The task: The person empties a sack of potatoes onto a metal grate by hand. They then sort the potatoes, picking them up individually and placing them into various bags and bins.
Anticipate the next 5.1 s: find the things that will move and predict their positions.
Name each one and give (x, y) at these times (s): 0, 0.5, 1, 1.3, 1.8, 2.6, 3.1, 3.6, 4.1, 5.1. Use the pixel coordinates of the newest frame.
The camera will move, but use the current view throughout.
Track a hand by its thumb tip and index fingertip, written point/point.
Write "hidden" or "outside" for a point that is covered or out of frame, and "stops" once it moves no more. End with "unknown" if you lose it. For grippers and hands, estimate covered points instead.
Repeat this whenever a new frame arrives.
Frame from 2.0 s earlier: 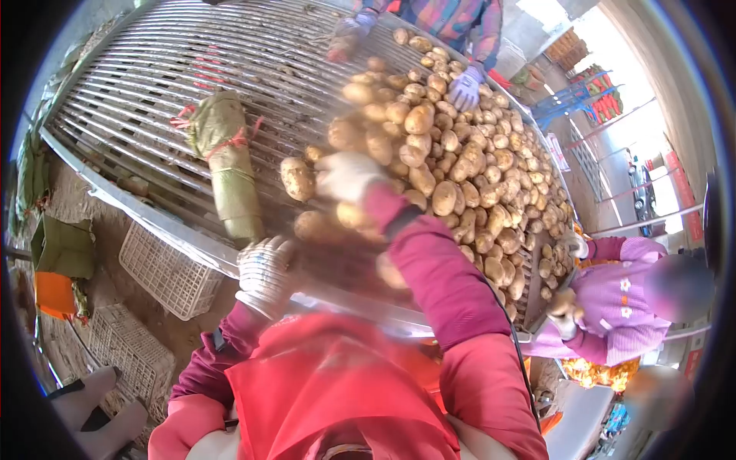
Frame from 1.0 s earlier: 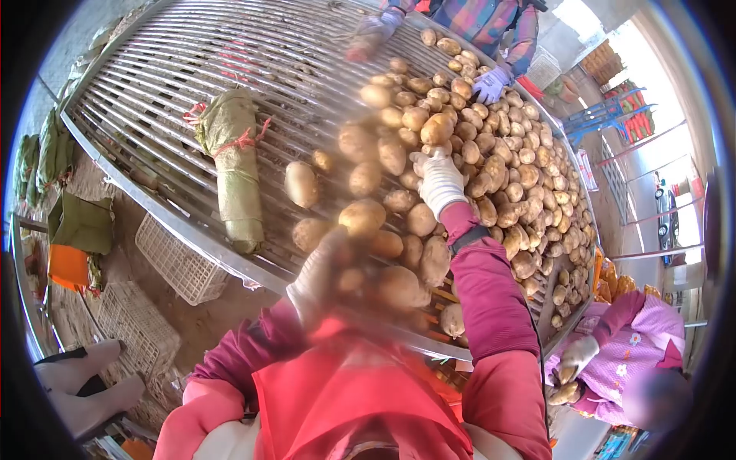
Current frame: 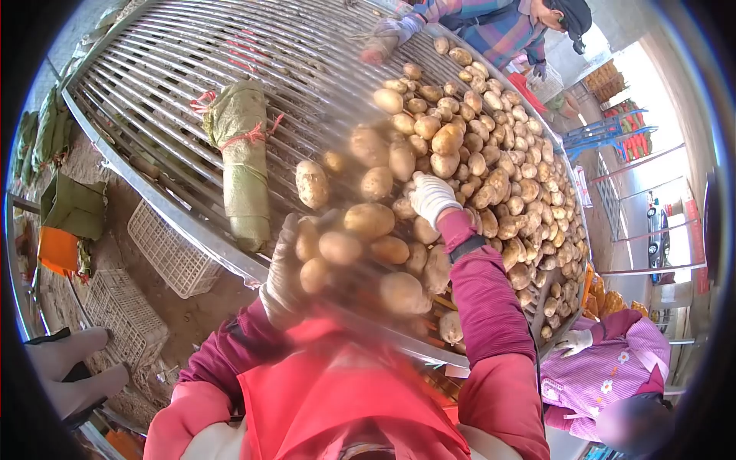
handful of potatoes: (322, 251) (330, 265) (329, 264) (331, 262) (329, 267) (354, 279) (454, 374) (465, 426) (446, 434) outside
small yellow potato: hidden hidden hidden hidden hidden (435, 316) (454, 395) (458, 436) hidden hidden
left hand: (289, 213)/(335, 214) (302, 216)/(349, 221) (304, 216)/(347, 215) (308, 218)/(351, 217) (306, 223)/(349, 222) (343, 239)/(376, 258) (464, 364)/(468, 337) (474, 421)/(476, 410) (448, 431)/(465, 428) outside
right hand: (409, 191)/(418, 186) (386, 210)/(373, 200) (418, 159)/(414, 145) (418, 149)/(419, 146) (419, 155)/(419, 142) (456, 301)/(435, 290) (477, 392)/(472, 355) (477, 431)/(482, 414) (443, 450)/(451, 432) outside

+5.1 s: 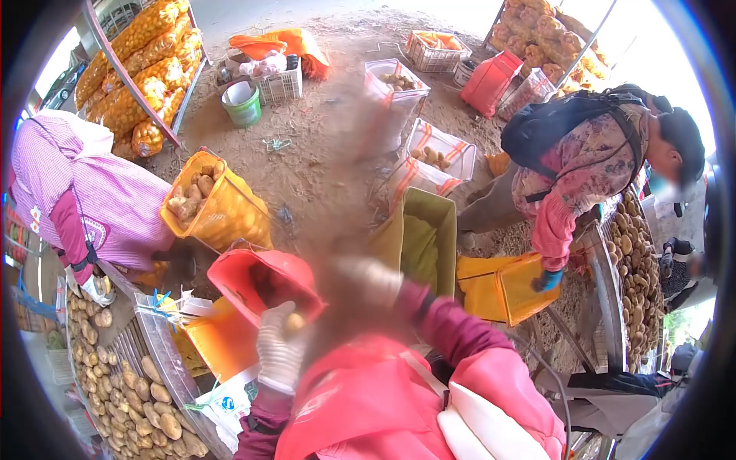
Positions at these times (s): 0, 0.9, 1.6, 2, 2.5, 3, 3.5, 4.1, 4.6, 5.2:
large knobby potato: hidden hidden hidden hidden (135, 402) (135, 402) (135, 402) (135, 402) (135, 402) (145, 418)
left hand: (309, 328)/(291, 306) (196, 410)/(182, 408) (176, 407)/(177, 405) (190, 432)/(181, 423) outside outside outside outside stops
right hand: (348, 258)/(339, 256) (414, 97)/(403, 100) (278, 311)/(272, 307) (190, 385)/(184, 384) (194, 448)/(176, 455) (146, 388)/(126, 381) (200, 446)/(187, 453) (134, 380)/(122, 372) (160, 427)/(151, 428) (140, 416)/(129, 413)

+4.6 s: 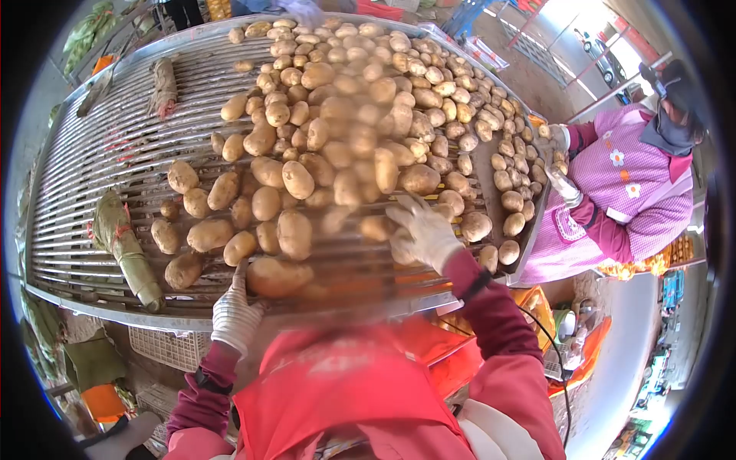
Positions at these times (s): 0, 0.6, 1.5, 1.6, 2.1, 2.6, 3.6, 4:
large knobby potato: (420, 178) (402, 192) (369, 219) (364, 229) (357, 251) (356, 249) (303, 303) (303, 316)
left hand: (263, 304)/(240, 259) (259, 302)/(239, 259) (264, 302)/(240, 256) (264, 302)/(240, 256) (264, 304)/(240, 257) (265, 303)/(240, 255) (294, 318)/(281, 275) (299, 327)/(292, 286)
right hand: (396, 237)/(394, 208) (403, 176)/(409, 153) (386, 243)/(378, 212) (381, 254)/(374, 222) (367, 271)/(358, 231) (366, 271)/(363, 231) (304, 325)/(304, 289) (320, 342)/(304, 316)

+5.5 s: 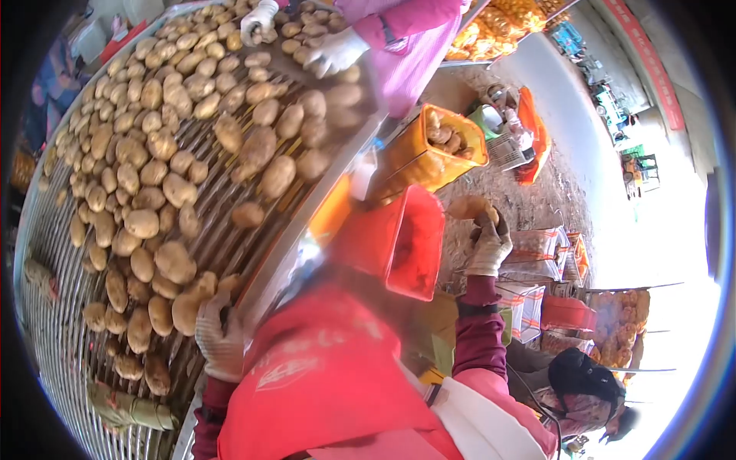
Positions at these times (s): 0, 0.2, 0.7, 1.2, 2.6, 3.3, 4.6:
large knobby potato: (469, 207) (497, 168) hidden hidden hidden hidden hidden
left hand: (230, 310)/(226, 296) (228, 310)/(226, 298) (227, 309)/(226, 296) (228, 308)/(231, 294) (197, 334)/(166, 316) stops
right hand: (487, 207)/(491, 203) (508, 173)/(514, 170) (397, 216)/(392, 208) (422, 293)/(422, 289) (232, 107)/(226, 97) (204, 147)/(188, 128) (242, 158)/(231, 144)

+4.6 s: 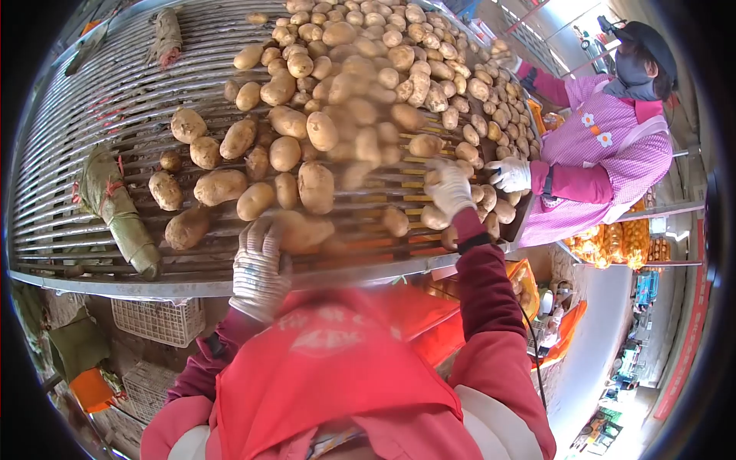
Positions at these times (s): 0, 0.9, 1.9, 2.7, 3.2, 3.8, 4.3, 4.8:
dark lumpy potato: (440, 179) (470, 282) (440, 338) hidden hidden hidden hidden hidden
oblong yellow potato: (367, 147) (367, 147) (367, 147) (367, 147) (367, 147) (367, 147) (370, 171) (448, 250)
large tapered potato: (299, 231) (301, 231) (301, 230) (312, 231) (330, 227) stops
left hand: (280, 257)/(282, 221) (284, 258)/(287, 220) (283, 254)/(288, 220) (298, 253)/(296, 214) (318, 255)/(310, 213) (316, 255)/(310, 214) stops
right hand: (429, 184)/(432, 167) (511, 286)/(491, 273) (458, 338)/(459, 338) (498, 241)/(499, 234) (389, 146)/(384, 118) (367, 144)/(363, 127) (373, 177)/(364, 151) (470, 252)/(455, 224)

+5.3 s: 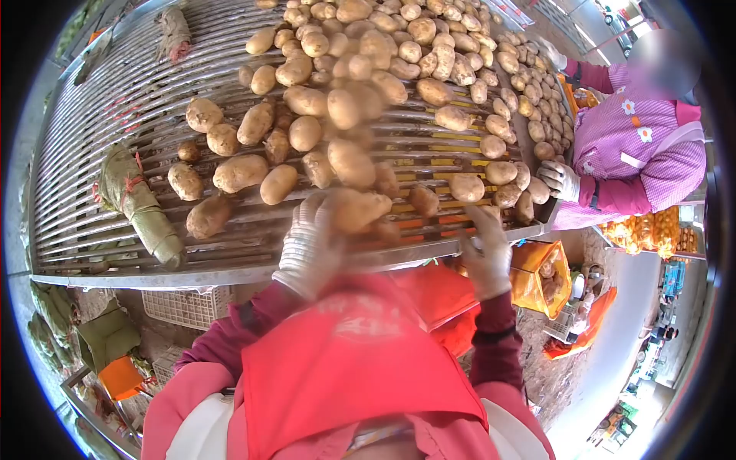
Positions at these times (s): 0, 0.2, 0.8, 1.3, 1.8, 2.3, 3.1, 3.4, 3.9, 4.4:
small brown potato: (423, 200) (421, 193) (428, 186) hidden hidden hidden hidden hidden hidden hidden
right hand: (462, 234)/(473, 211) (416, 210)/(416, 180) (422, 196)/(421, 171) (451, 254)/(459, 238) (434, 239)/(437, 224) (402, 205)/(395, 174) (339, 126)/(319, 91) (410, 122)/(404, 96) (436, 177)/(433, 162) (419, 170)/(425, 147)

